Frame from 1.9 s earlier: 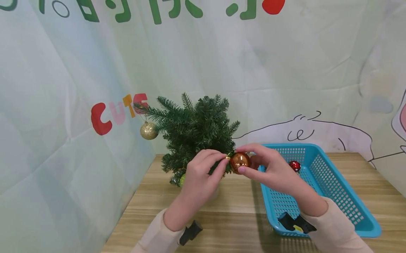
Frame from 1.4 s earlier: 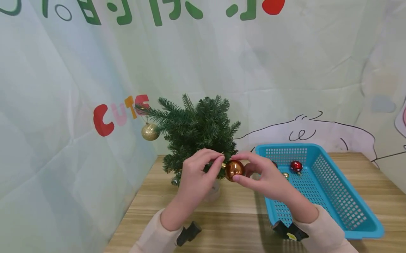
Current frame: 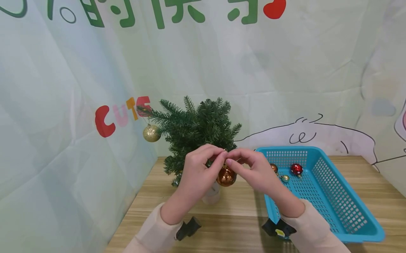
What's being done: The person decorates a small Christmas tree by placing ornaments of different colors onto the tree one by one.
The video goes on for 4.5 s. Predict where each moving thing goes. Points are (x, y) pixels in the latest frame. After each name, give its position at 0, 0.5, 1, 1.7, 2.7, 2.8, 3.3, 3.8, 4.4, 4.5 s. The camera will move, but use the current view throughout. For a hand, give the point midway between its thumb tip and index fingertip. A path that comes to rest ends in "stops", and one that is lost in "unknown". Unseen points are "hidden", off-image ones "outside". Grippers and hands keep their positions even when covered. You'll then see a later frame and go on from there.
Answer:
shiny copper ball ornament: (226, 176) (226, 168) (223, 153) (224, 148) (218, 159) (217, 159) (184, 163) stops
left hand: (219, 154) (212, 148) (207, 135) (205, 127) (200, 137) (200, 137) (205, 132) (206, 131) (198, 135) (194, 135)
right hand: (218, 160) (220, 151) (217, 135) (214, 129) (211, 137) (212, 138) (240, 146) (269, 153) stops

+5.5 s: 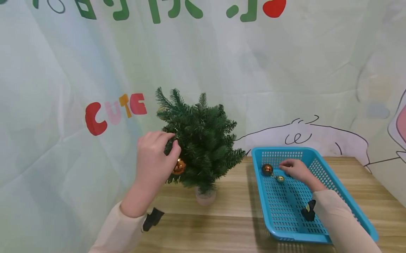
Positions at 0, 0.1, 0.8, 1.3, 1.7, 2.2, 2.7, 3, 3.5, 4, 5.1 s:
small shiny gold ball ornament: (280, 179) (280, 179) (280, 179) (277, 176) (276, 177) (278, 165) (274, 151) (270, 150) (257, 159) (248, 170) (250, 176)
left hand: (170, 138) (170, 139) (170, 154) (186, 171) (193, 170) (191, 158) (188, 155) (189, 156) (211, 163) (224, 169) (225, 171)
right hand: (270, 164) (269, 165) (271, 170) (270, 174) (269, 177) (269, 165) (266, 153) (258, 151) (243, 160) (234, 170) (234, 176)

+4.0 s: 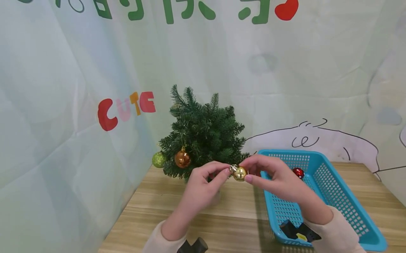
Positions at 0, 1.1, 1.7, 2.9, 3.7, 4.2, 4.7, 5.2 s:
small shiny gold ball ornament: (240, 174) (239, 180) (241, 183) (237, 178) (239, 174) (241, 172) (240, 166) (240, 163)
left hand: (225, 170) (226, 173) (227, 174) (223, 168) (224, 165) (219, 166) (217, 156) (218, 150)
right hand: (234, 173) (235, 178) (235, 181) (227, 171) (225, 165) (227, 162) (226, 156) (226, 151)

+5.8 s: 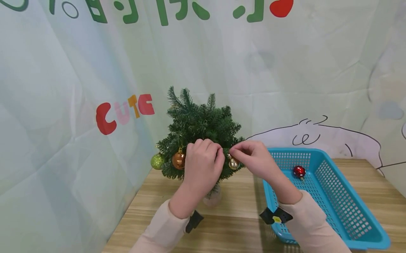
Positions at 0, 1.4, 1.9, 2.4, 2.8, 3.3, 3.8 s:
small shiny gold ball ornament: (233, 163) (180, 164) stops
left hand: (213, 150) (215, 150) (198, 151) (183, 153) (175, 152) (168, 151) (169, 152)
right hand: (223, 152) (251, 150) (262, 147) (266, 150) (270, 155) (270, 160) (275, 159)

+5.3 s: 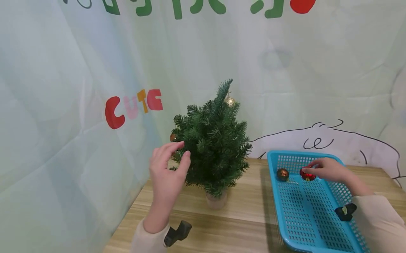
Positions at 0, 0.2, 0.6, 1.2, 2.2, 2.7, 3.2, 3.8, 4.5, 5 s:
red ball ornament with white dots: (308, 174) (303, 166) (272, 165) (245, 179) (233, 190) (233, 189) (227, 201) (215, 187) (202, 172) (198, 169)
left hand: (181, 148) (185, 148) (207, 162) (235, 187) (225, 191) (224, 189) (217, 180) (204, 163) (194, 151) (189, 149)
right hand: (296, 169) (291, 161) (263, 159) (237, 172) (224, 179) (221, 180) (220, 176) (209, 166) (199, 149) (197, 145)

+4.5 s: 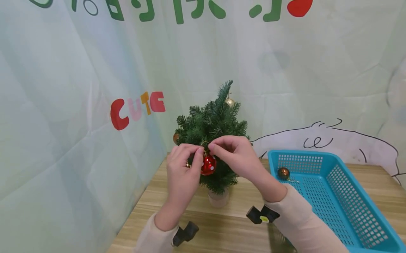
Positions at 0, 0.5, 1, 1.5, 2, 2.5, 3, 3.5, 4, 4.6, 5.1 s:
red ball ornament with white dots: (207, 164) (203, 161) (203, 162) (208, 168) (185, 160) stops
left hand: (197, 149) (193, 147) (193, 146) (198, 152) (203, 145) (200, 142) (189, 141) (177, 138) (170, 136) stops
right hand: (202, 147) (200, 143) (200, 144) (204, 150) (225, 154) (257, 153) (266, 151) (269, 154) (274, 159) (270, 164) (268, 164)

